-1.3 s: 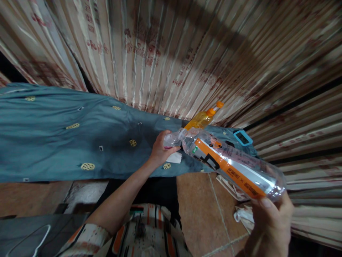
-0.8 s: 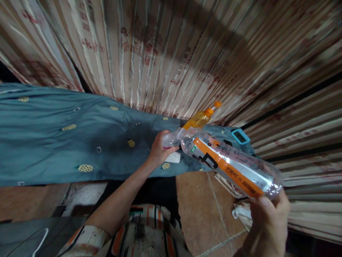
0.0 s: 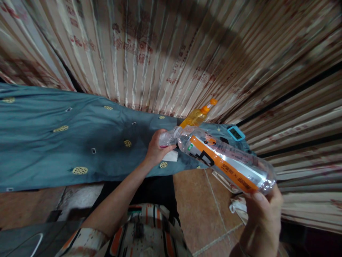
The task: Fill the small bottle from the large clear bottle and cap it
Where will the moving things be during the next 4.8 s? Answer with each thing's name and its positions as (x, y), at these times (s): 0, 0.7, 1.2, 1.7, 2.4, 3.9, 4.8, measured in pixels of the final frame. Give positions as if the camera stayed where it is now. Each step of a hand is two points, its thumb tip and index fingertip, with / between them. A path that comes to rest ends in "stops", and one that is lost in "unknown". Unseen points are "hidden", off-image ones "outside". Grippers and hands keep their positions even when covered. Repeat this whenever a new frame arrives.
large clear bottle with orange label: (224, 161) (227, 163) (224, 162) (216, 161) (192, 158) (112, 133) (114, 133)
black bottle cap: hidden hidden hidden hidden hidden (178, 146) (176, 129)
left hand: (174, 146)/(166, 134) (174, 147)/(166, 134) (174, 147)/(167, 133) (173, 148)/(166, 133) (172, 148)/(165, 130) (124, 150)/(107, 135) (169, 148)/(160, 126)
right hand: (247, 185)/(252, 165) (250, 189)/(256, 170) (246, 187)/(250, 172) (237, 185)/(235, 172) (208, 177)/(195, 167) (173, 145)/(177, 140) (174, 134)/(166, 127)

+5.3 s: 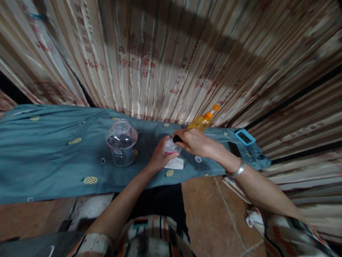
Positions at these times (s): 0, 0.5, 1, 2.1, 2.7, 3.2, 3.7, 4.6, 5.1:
small clear bottle with pink label: (172, 148) (171, 148) (171, 148) (171, 148) (171, 148) (170, 147) (169, 147) (166, 148) (159, 147)
black bottle cap: (177, 138) (176, 140) (176, 138) (176, 138) (176, 140) (176, 138) (176, 138) (172, 139) (164, 135)
white paper tissue: (175, 164) (175, 164) (175, 164) (175, 164) (175, 164) (175, 164) (175, 164) (172, 163) (174, 157)
left hand: (178, 154)/(172, 138) (178, 155)/(172, 138) (177, 154)/(171, 139) (177, 154)/(171, 138) (177, 154)/(172, 138) (177, 154)/(171, 138) (176, 153)/(170, 138) (174, 155)/(167, 138) (171, 152)/(160, 139)
right hand: (177, 144)/(172, 142) (176, 143)/(173, 143) (174, 142)/(176, 142) (176, 142)/(174, 140) (173, 144)/(171, 137) (174, 144)/(172, 137) (173, 143)/(174, 141) (177, 160)/(181, 153) (173, 161)/(175, 157)

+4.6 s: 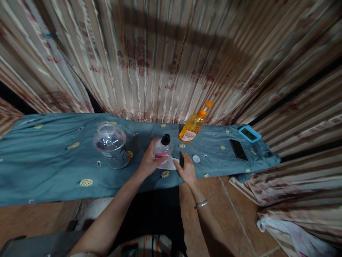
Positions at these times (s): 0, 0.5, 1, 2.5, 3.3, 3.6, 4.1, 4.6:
small clear bottle with pink label: (163, 148) (155, 148) (158, 150) (160, 151) (159, 152) (160, 152) (159, 152) (162, 149)
black bottle cap: (166, 139) (156, 136) (163, 141) (164, 141) (163, 139) (165, 140) stops
white paper tissue: (168, 163) (171, 158) (166, 152) (167, 160) (165, 156) stops
left hand: (167, 155)/(161, 139) (163, 153)/(153, 140) (161, 158)/(157, 144) (161, 160)/(154, 140) (158, 162)/(153, 144) (158, 161)/(155, 145) (158, 162)/(156, 146) (162, 163)/(158, 141)
right hand: (174, 160)/(178, 153) (170, 161)/(173, 157) (164, 151)/(166, 142) (164, 144)/(166, 143) (160, 145)/(164, 143) (164, 143)/(167, 141) (163, 146)/(165, 143) (168, 141)/(168, 138)

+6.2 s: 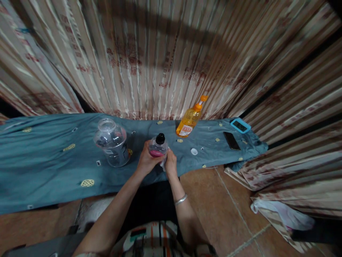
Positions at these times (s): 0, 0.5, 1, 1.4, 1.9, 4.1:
small clear bottle with pink label: (158, 148) (154, 146) (151, 144) (156, 147) (157, 148) (160, 148)
black bottle cap: (160, 138) (155, 132) (150, 130) (157, 135) (161, 137) (163, 138)
white paper tissue: (164, 161) (161, 162) (159, 163) (166, 150) hidden (169, 148)
left hand: (164, 155)/(155, 142) (163, 153)/(150, 137) (160, 151)/(147, 138) (162, 155)/(152, 140) (165, 157)/(151, 137) (162, 154)/(150, 141)

